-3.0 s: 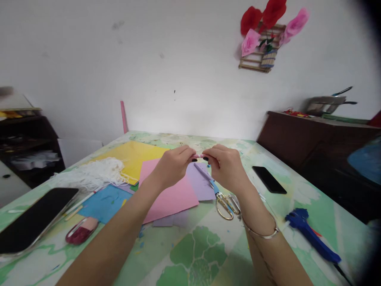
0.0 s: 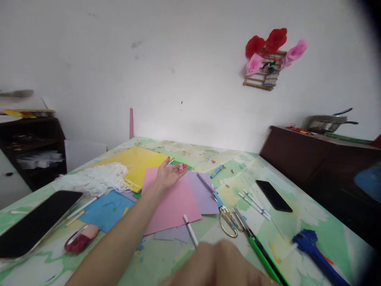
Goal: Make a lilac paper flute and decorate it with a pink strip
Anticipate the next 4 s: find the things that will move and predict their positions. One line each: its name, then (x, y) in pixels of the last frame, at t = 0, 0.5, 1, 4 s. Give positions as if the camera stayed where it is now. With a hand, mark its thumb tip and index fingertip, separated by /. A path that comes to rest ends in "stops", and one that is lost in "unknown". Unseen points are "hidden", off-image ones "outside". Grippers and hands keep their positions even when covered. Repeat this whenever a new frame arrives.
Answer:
thin pink paper strip: (180, 168) (182, 169) (180, 170) (193, 190)
left hand: (171, 159)/(182, 161) (178, 160)/(186, 162) (182, 171)/(182, 166) (195, 191)/(196, 185)

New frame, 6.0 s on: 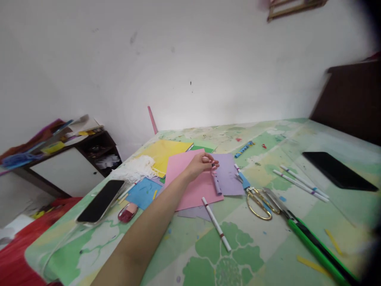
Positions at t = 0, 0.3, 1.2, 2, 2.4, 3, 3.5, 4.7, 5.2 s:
lilac paper flute: (216, 183) (216, 183) (216, 183) (216, 180) (210, 151) (216, 142) (212, 143) (199, 148) (195, 145)
thin pink paper strip: (214, 167) (215, 166) (216, 166) (226, 161) (223, 157) (221, 152) (221, 153) (215, 131) (213, 134)
left hand: (217, 166)/(213, 160) (220, 167)/(214, 158) (218, 175)/(221, 160) (217, 171)/(209, 174) (210, 157)/(208, 155) (213, 150)/(214, 143) (209, 150)/(221, 137) (209, 139)/(206, 125) (201, 133)/(198, 122)

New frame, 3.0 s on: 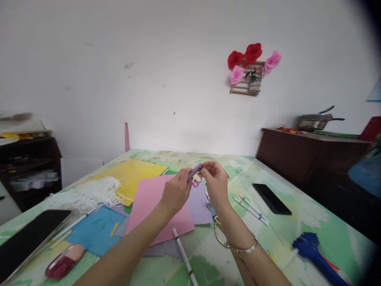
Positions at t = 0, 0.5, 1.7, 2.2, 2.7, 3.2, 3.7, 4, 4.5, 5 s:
lilac paper flute: (194, 172) (191, 172) (180, 176) (177, 173) (167, 167) (171, 169) (177, 172) (181, 174) (180, 173) (177, 172)
thin pink paper strip: (197, 181) (197, 182) (194, 163) (193, 165) (185, 159) (182, 162) (185, 172) (189, 163) (187, 168) (184, 164)
left hand: (190, 178)/(192, 172) (187, 178)/(199, 168) (189, 169)/(187, 156) (183, 163)/(181, 153) (172, 158)/(168, 148) (174, 159)/(173, 149) (180, 161)/(178, 150) (184, 164)/(182, 152) (182, 163)/(180, 152) (180, 162)/(176, 151)
right hand: (200, 167)/(203, 167) (200, 167)/(205, 169) (201, 173)/(199, 166) (201, 170)/(197, 165) (203, 171)/(200, 164) (190, 177)/(188, 173) (184, 178)/(183, 178) (185, 180)/(181, 178) (184, 184)/(186, 180) (188, 180)/(186, 180)

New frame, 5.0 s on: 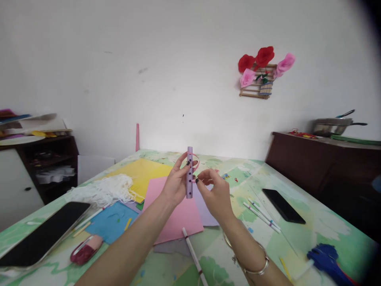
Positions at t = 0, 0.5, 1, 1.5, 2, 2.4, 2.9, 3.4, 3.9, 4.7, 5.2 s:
lilac paper flute: (189, 172) (189, 171) (191, 173) (186, 171) (185, 170) stops
thin pink paper strip: (196, 165) (195, 163) (195, 166) (190, 171) (189, 171) (191, 175) hidden hidden hidden hidden hidden
left hand: (192, 163)/(188, 153) (193, 164)/(187, 153) (194, 164)/(186, 154) (188, 164)/(181, 155) (188, 162)/(180, 155) (184, 162)/(179, 155) (180, 160)/(175, 154) (183, 161)/(176, 154) (186, 160)/(179, 152) stops
right hand: (200, 181)/(198, 180) (191, 187)/(191, 179) (196, 189)/(189, 181) (195, 185)/(191, 182) (192, 189)/(186, 188) (193, 181)/(196, 183) (185, 189)/(186, 188) (182, 191)/(184, 194) (197, 178)/(199, 179) (196, 179)/(199, 181) (194, 179)/(195, 181)

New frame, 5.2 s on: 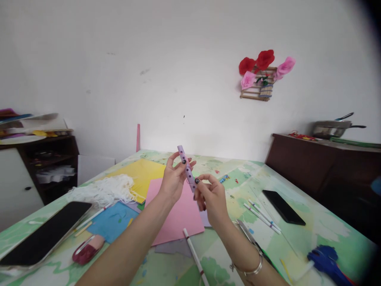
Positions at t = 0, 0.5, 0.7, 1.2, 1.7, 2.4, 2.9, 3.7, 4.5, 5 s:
lilac paper flute: (188, 168) (180, 162) (184, 163) (193, 169) (186, 162) (192, 163) (189, 172) (192, 177) (190, 172) (193, 168)
thin pink paper strip: hidden (190, 166) (193, 172) (195, 178) (189, 177) (214, 167) (208, 167) (208, 166) (201, 168) (194, 172)
left hand: (188, 161)/(180, 153) (181, 156)/(174, 147) (186, 157)/(179, 148) (199, 164)/(194, 153) (192, 163)/(190, 151) (194, 168)/(193, 153) (193, 163)/(197, 159) (198, 166)/(202, 164) (196, 164)/(196, 155) (195, 165)/(194, 155)
right hand: (196, 180)/(197, 182) (183, 205)/(180, 206) (196, 190)/(192, 188) (200, 176)/(200, 171) (191, 187)/(192, 187) (218, 168)/(217, 167) (218, 171)/(216, 169) (219, 171)/(216, 169) (207, 177)/(206, 175) (200, 182)/(200, 180)

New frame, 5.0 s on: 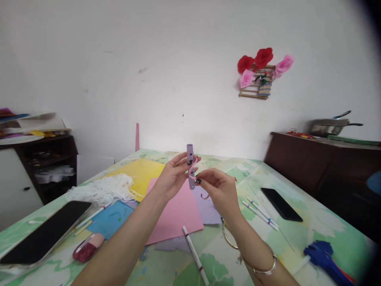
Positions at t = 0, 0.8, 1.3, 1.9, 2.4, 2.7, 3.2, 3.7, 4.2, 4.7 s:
lilac paper flute: (191, 166) (180, 156) (180, 158) (188, 169) (187, 167) (189, 166) (189, 165) stops
thin pink paper strip: (193, 170) (179, 161) (179, 164) (189, 168) (189, 165) (192, 162) (192, 160) stops
left hand: (194, 163)/(192, 153) (178, 154)/(174, 145) (176, 151)/(173, 144) (187, 160)/(187, 151) (188, 160)/(186, 150) (191, 161)/(188, 150) (191, 159)/(186, 150) stops
right hand: (199, 180)/(199, 178) (185, 188)/(187, 184) (183, 190)/(184, 185) (191, 184)/(189, 179) (197, 180)/(196, 176) (199, 178)/(200, 173) (197, 179)/(197, 177) (196, 180)/(197, 178) (196, 181)/(199, 176) (194, 183)/(196, 178)

